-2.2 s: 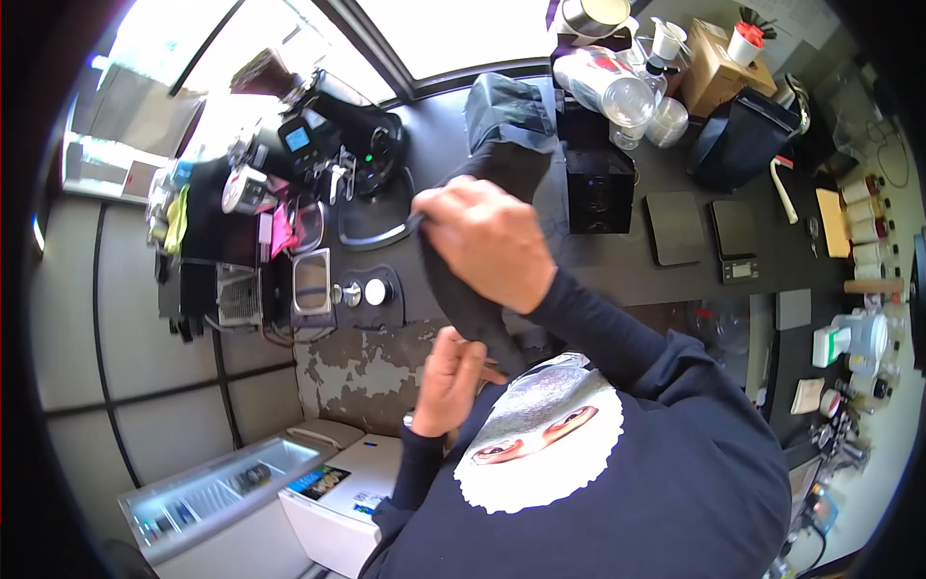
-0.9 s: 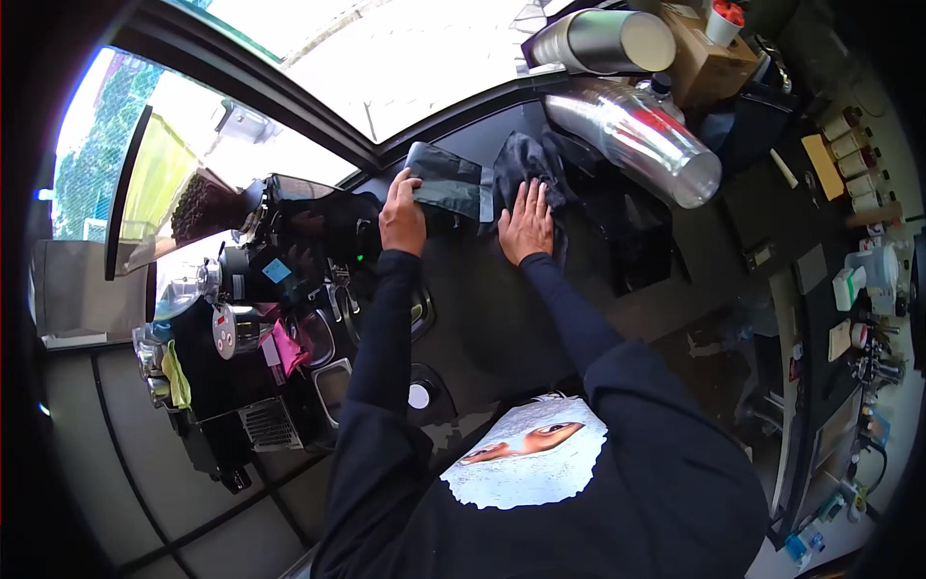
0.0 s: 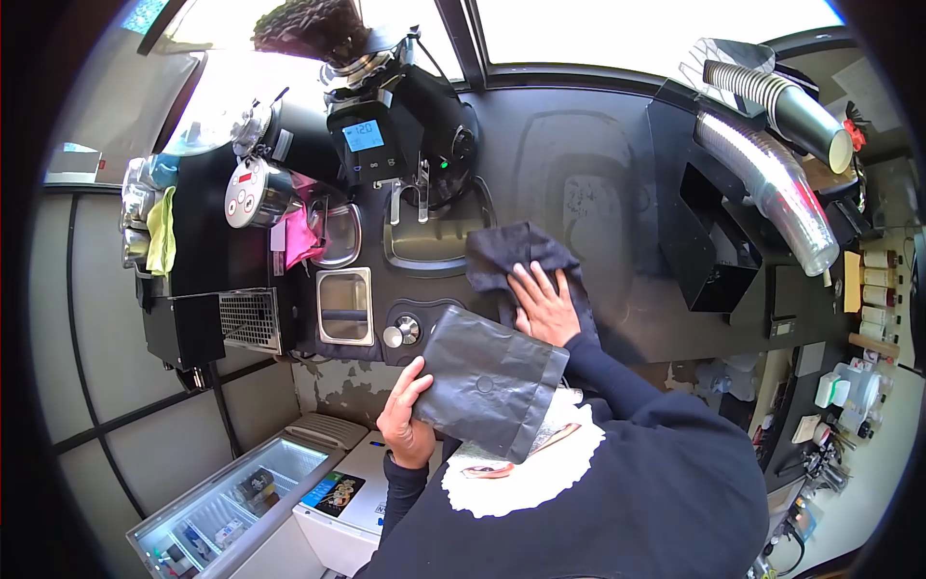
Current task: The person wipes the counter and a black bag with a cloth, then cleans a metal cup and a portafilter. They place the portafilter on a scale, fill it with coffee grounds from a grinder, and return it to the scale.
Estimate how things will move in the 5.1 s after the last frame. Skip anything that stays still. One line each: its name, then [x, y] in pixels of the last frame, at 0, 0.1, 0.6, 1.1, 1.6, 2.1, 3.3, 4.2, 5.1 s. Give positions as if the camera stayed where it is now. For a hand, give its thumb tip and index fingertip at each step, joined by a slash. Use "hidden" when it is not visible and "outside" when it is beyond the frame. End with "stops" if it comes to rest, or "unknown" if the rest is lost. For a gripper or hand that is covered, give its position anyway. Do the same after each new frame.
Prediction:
dark cleaning cloth: [525, 271] [526, 240] [520, 123] [486, 219] [393, 246] [482, 256] [646, 365] [680, 542] [662, 578]
black coffee bag: [489, 382] [477, 381] [429, 371] [343, 395] [306, 414] [295, 414] [586, 445] [761, 541] [711, 571]
left hand: [422, 397]/[427, 376] [419, 397]/[425, 377] [395, 419]/[397, 403] [393, 416]/[392, 395] [378, 432]/[369, 413] [364, 426]/[360, 413] [582, 467]/[609, 429] [746, 560]/[754, 549] [733, 530]/[732, 538]
right hand: [522, 311]/[515, 278] [518, 271]/[512, 239] [492, 127]/[497, 103] [457, 246]/[456, 219] [390, 279]/[372, 248] [481, 313]/[467, 281] [682, 364]/[658, 345] [699, 557]/[714, 529] [689, 578]/[699, 570]

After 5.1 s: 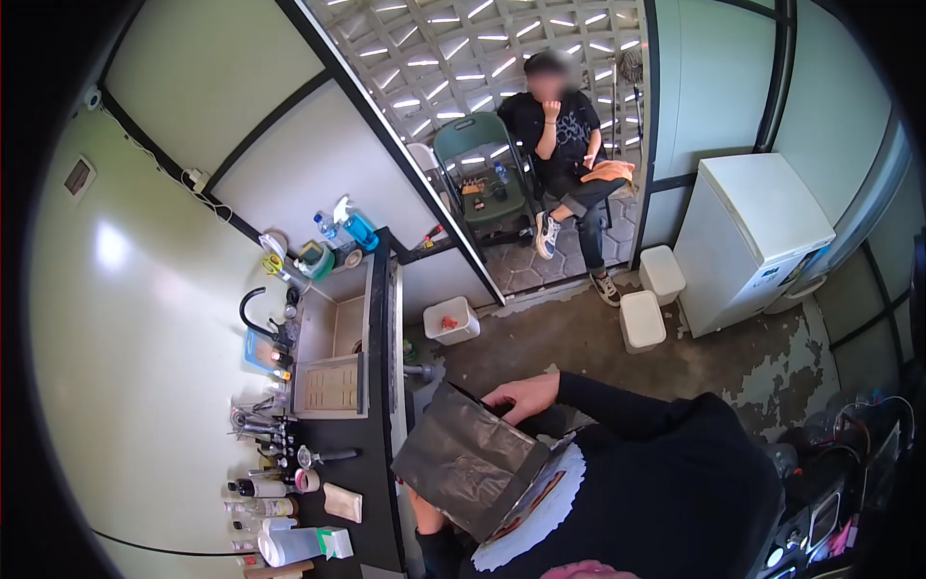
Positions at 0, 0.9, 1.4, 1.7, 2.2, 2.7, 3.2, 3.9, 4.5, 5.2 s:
dark cleaning cloth: [544, 423] [528, 434] [486, 422] [455, 411] [389, 444] [391, 494] [392, 445] [374, 417] [355, 478] [408, 443]
black coffee bag: [470, 460] [477, 472] [449, 461] [391, 446] [363, 459] [341, 449] [351, 465] [366, 469] [413, 457] [440, 500]
left hand: [442, 476]/[429, 456] [438, 488]/[422, 471] [404, 479]/[388, 471] [414, 477]/[382, 464] [349, 477]/[362, 460] [348, 500]/[363, 465] [360, 490]/[364, 453] [346, 510]/[348, 463] [393, 491]/[360, 440] [421, 492]/[384, 443]
right hand: [498, 432]/[474, 428] [480, 429]/[469, 433] [455, 422]/[458, 426] [407, 449]/[403, 436] [406, 439]/[364, 416] [426, 513]/[381, 503] [396, 495]/[355, 473] [371, 447]/[353, 406] [395, 517]/[355, 512] [440, 482]/[403, 476]

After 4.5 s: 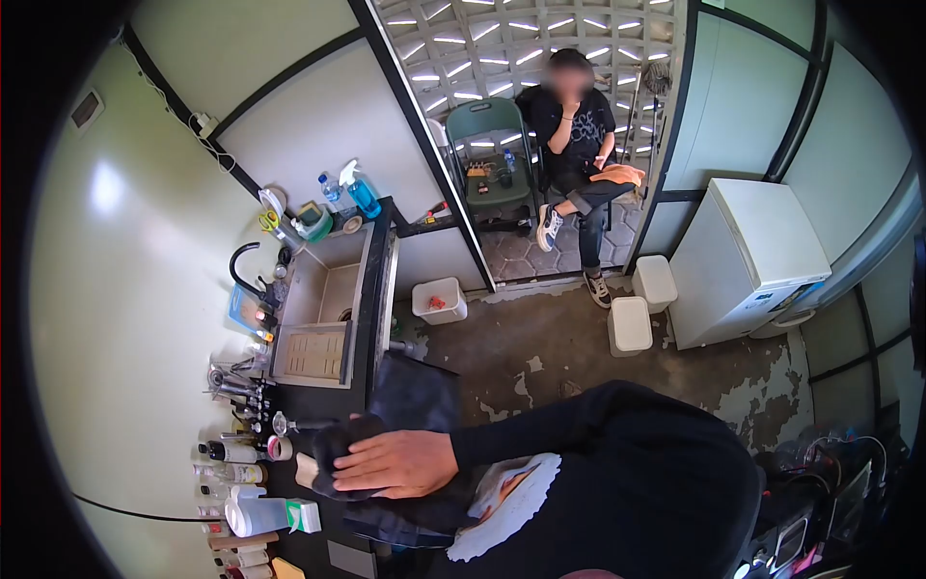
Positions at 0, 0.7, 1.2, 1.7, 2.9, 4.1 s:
dark cleaning cloth: [344, 452] [403, 419] [387, 401] [406, 404] [419, 406] [438, 357]
black coffee bag: [411, 434] [433, 482] [416, 498] [404, 457] [330, 405] [360, 418]
left hand: [391, 469]/[352, 412] [417, 472]/[376, 417] [444, 473]/[400, 418] [491, 465]/[439, 419] [382, 451]/[370, 448] [372, 479]/[368, 448]
right hand: [383, 497]/[342, 489] [433, 462]/[395, 453] [416, 478]/[380, 432] [408, 441]/[388, 408] [420, 443]/[413, 423] [431, 334]/[409, 319]

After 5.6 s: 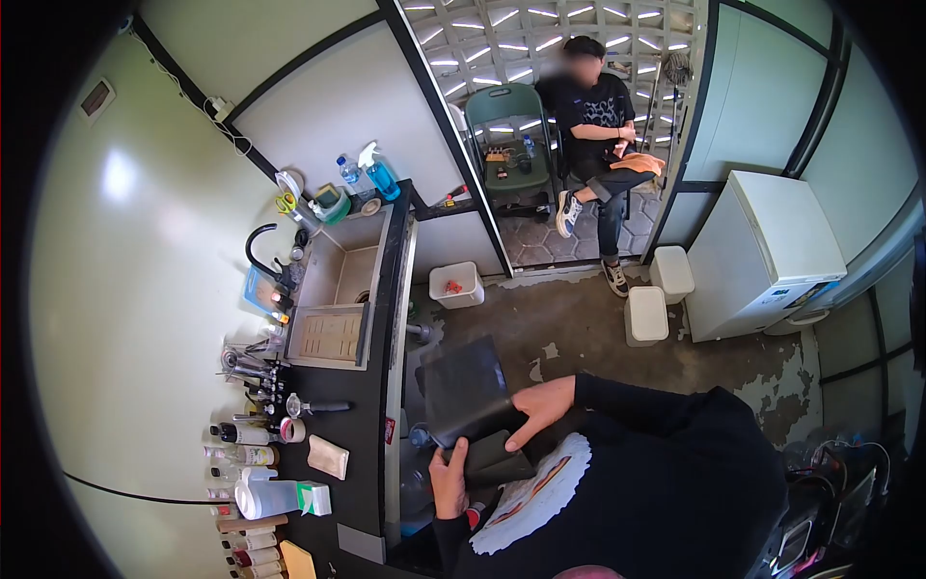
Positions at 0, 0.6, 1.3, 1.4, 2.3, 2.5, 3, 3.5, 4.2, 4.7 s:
dark cleaning cloth: hidden hidden hidden hidden [556, 433] [552, 436] [540, 443] [528, 449] hidden hidden
black coffee bag: [472, 405] [496, 445] [490, 401] [490, 397] [499, 441] [505, 468] [482, 441] [481, 438] [480, 438] [478, 446]
left hand: [460, 440]/[463, 437] [496, 470]/[494, 458] [509, 437]/[509, 418] [510, 437]/[508, 417] [503, 460]/[496, 444] [489, 472]/[497, 452] [493, 467]/[488, 455] [488, 461]/[485, 453] [476, 455]/[469, 445] [452, 461]/[459, 450]
right hand: [513, 449]/[516, 430] [529, 433]/[513, 423] [546, 389]/[553, 394] [549, 395]/[554, 402] [535, 428]/[523, 426] [536, 436]/[521, 434] [516, 438]/[524, 430] [514, 438]/[521, 436] [526, 444]/[494, 413] [529, 458]/[496, 436]

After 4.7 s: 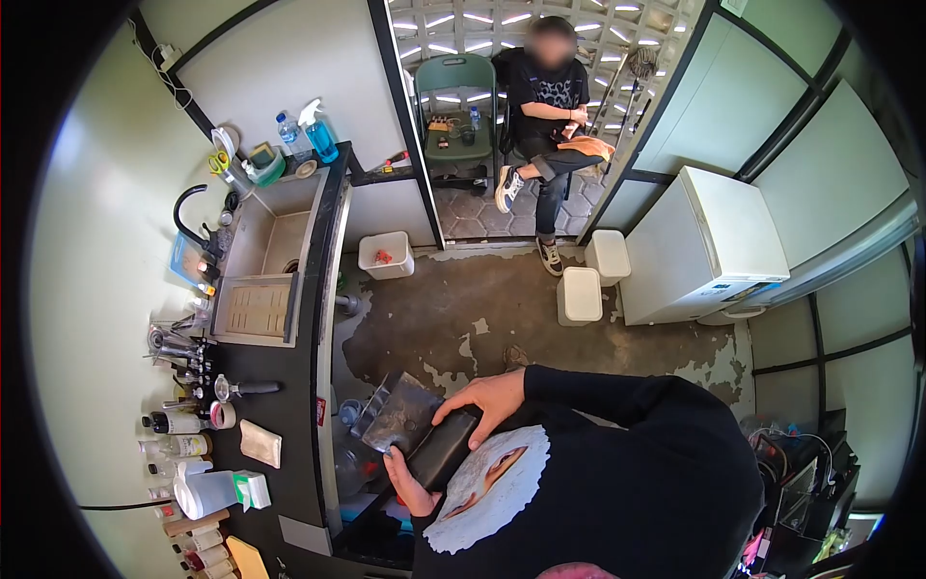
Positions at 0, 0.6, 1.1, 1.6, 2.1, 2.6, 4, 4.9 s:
black coffee bag: [420, 433] [435, 443] [418, 426] [409, 428] [406, 444] [408, 438] [449, 453] [443, 432]
left hand: [393, 449]/[398, 436] [437, 463]/[410, 436] [433, 461]/[414, 444] [401, 456]/[392, 442] [394, 461]/[404, 445] [406, 451]/[409, 437] [437, 483]/[426, 448] [448, 462]/[428, 446]
right hand: [476, 446]/[438, 422] [465, 438]/[443, 421] [463, 438]/[444, 414] [432, 405]/[423, 402] [424, 423]/[437, 419] [424, 416]/[438, 414] [470, 417]/[452, 426] [471, 426]/[455, 418]

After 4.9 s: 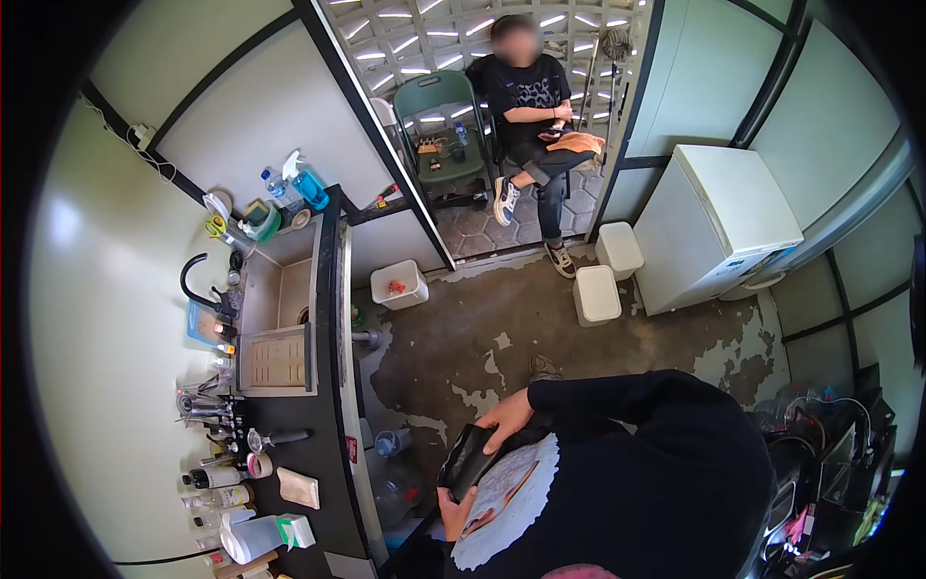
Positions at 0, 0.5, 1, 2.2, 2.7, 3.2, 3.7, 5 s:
dark cleaning cloth: [530, 433] [514, 400] [516, 355] [415, 416] [423, 453] [605, 434] [594, 401] [552, 442]
black coffee bag: [466, 462] [458, 421] [480, 405] [356, 422] [454, 481] [555, 522] [617, 492] outside
left hand: [475, 489]/[455, 475] [445, 444]/[434, 431] [457, 431]/[458, 434] [377, 491]/[382, 483] [439, 455]/[427, 461] [611, 429]/[607, 424] [591, 398]/[589, 393] [549, 440]/[549, 439]
right hand: [489, 455]/[476, 447] [477, 412]/[464, 396] [480, 383]/[472, 387] [365, 397]/[379, 405] [370, 470]/[379, 469] [531, 521]/[541, 505] [611, 502]/[606, 490] outside

